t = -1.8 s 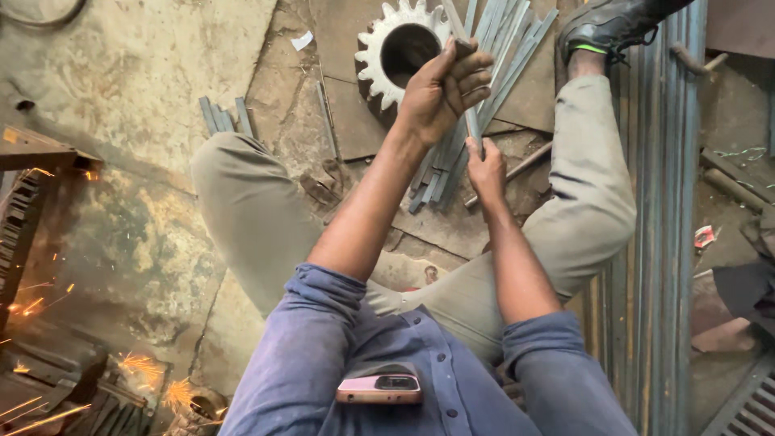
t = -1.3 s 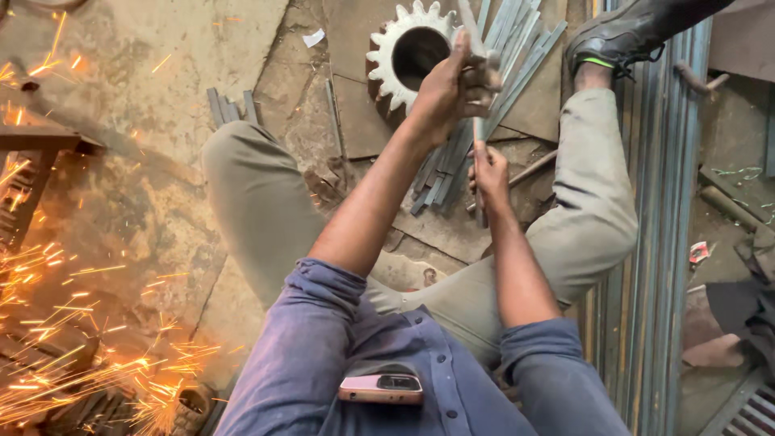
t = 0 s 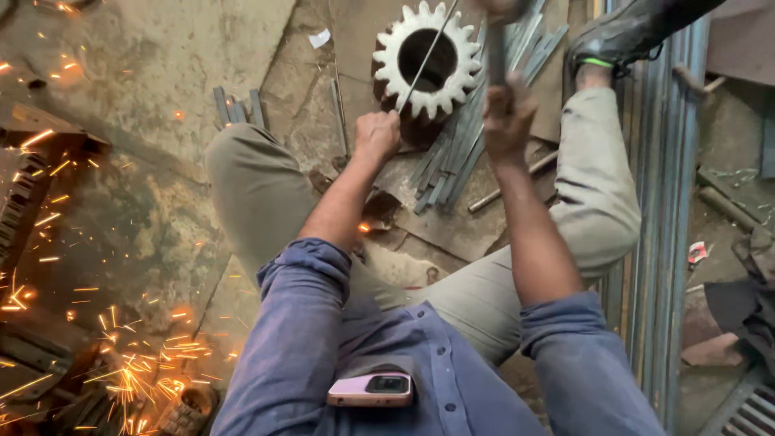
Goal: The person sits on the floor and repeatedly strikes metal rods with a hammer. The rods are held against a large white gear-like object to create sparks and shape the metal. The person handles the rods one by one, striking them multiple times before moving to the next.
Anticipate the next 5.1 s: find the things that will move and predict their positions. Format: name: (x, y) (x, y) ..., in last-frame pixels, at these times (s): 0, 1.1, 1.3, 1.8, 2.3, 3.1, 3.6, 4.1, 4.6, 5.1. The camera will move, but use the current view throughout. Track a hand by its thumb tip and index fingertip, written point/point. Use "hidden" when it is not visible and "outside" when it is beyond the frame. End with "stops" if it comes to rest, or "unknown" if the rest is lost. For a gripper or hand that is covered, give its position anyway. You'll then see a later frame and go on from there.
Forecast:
hammer with metal handle: (498, 55) (469, 117) (474, 122) (517, 73) (462, 108) (459, 131) (508, 89) (486, 75) (475, 98) (480, 122)
single flat metal strip: (427, 57) outside (442, 18) (419, 53) (416, 55) (448, 8) (430, 64) (428, 108) (426, 71) (462, 18)
left hand: (393, 124)/(392, 125) (443, 9)/(462, 25) (438, 34)/(450, 52) (407, 127)/(401, 131) (412, 122)/(404, 122) (441, 27)/(463, 29) (425, 126)/(426, 142) (422, 135)/(423, 145) (429, 101)/(431, 110) (457, 46)/(482, 49)
right hand: (491, 88)/(489, 88) (470, 145)/(473, 162) (483, 140)/(472, 168) (501, 114)/(488, 120) (468, 141)/(479, 143) (450, 162)/(460, 163) (484, 130)/(490, 147) (483, 109)/(482, 127) (474, 129)/(477, 154) (473, 132)/(479, 155)

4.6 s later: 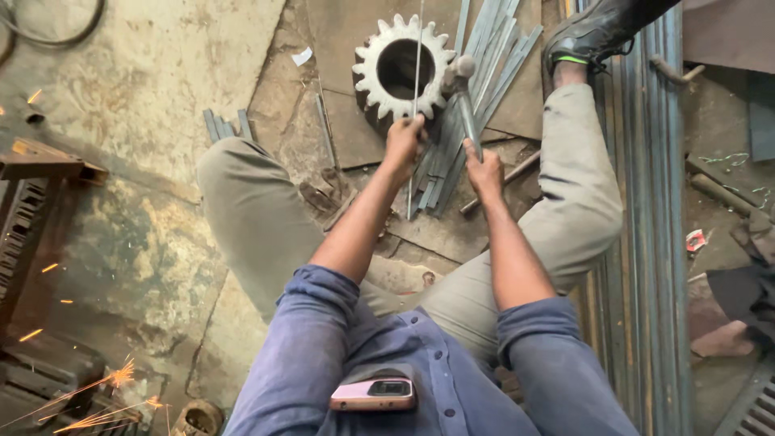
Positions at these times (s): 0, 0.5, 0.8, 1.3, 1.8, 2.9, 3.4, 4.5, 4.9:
hammer with metal handle: (466, 111) (472, 134) (472, 139) (468, 144) (483, 101) (444, 97) (444, 138) (442, 149) (455, 128)
single flat metal strip: (417, 87) (446, 39) (448, 37) (434, 42) (425, 72) (412, 93) (418, 44) (444, 18) (428, 55)
left hand: (421, 116)/(423, 125) (442, 67)/(467, 69) (446, 61)/(463, 67) (428, 58)/(476, 56) (410, 126)/(413, 154) (401, 146)/(401, 174) (416, 71)/(437, 73) (436, 19)/(456, 45) (429, 78)/(440, 94)
right hand: (466, 142)/(471, 166) (466, 145)/(473, 167) (465, 148)/(472, 167) (462, 149)/(468, 169) (485, 136)/(473, 155) (447, 129)/(452, 144) (443, 153)/(453, 167) (443, 156)/(439, 180) (463, 150)/(453, 177)

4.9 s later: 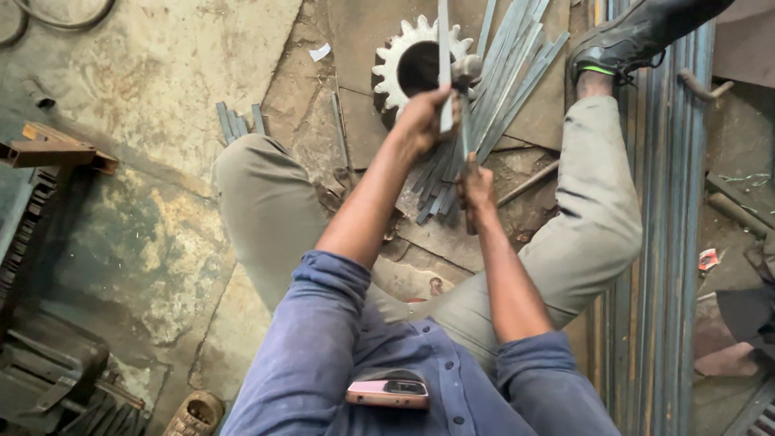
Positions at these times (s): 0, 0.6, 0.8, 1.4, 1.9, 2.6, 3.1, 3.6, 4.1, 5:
hammer with metal handle: (466, 131) (474, 106) (483, 111) (486, 133) (484, 139) (516, 95) (486, 100) (516, 83) (495, 91) (520, 144)
single flat metal strip: (444, 55) (440, 108) (438, 100) (497, 26) (502, 26) (443, 87) (436, 124) (436, 134) (432, 148) (260, 228)
left hand: (444, 79)/(454, 95) (431, 150)/(433, 165) (426, 152)/(428, 167) (486, 42)/(515, 49) (496, 36)/(510, 53) (430, 126)/(430, 142) (423, 171)/(423, 179) (419, 201)/(417, 215) (411, 210)/(413, 235) (213, 122)/(215, 124)
right hand: (474, 153)/(462, 180) (477, 138)/(481, 154) (477, 145)/(485, 170) (480, 147)/(479, 175) (477, 148)/(478, 176) (510, 144)/(492, 164) (491, 139)/(487, 161) (516, 124)/(501, 147) (500, 121)/(500, 146) (506, 164)/(512, 183)

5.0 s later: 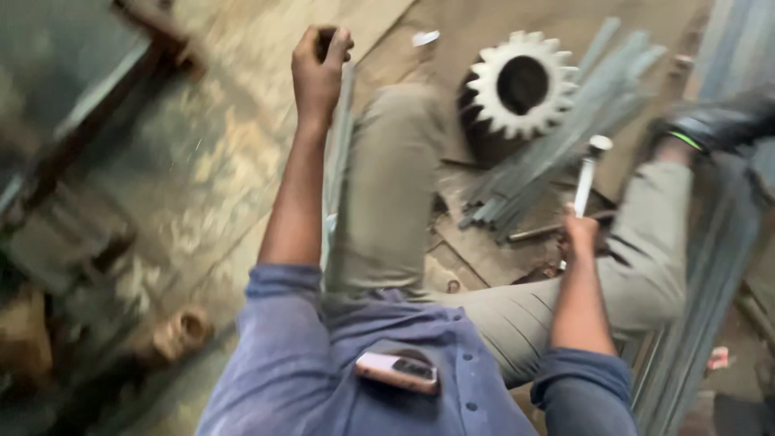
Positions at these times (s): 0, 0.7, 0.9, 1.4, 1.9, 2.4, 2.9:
hammer with metal handle: (586, 188) (582, 193) (584, 193) (588, 198) (584, 201) (580, 203) (576, 202)
small bunch of flat metal strips: (335, 176) (329, 145) (328, 137) (348, 147) (355, 152) (398, 101) (419, 81)
left hand: (348, 43)/(345, 47) (343, 176)/(306, 156) (350, 151)/(306, 130) (371, 151)/(345, 125) (376, 155)/(362, 136) (396, 121)/(386, 105) outside
right hand: (565, 201)/(562, 221) (569, 200)/(561, 220) (569, 203)/(562, 223) (573, 208)/(566, 229) (568, 215)/(565, 233) (563, 217)/(558, 236) (563, 208)/(551, 226)

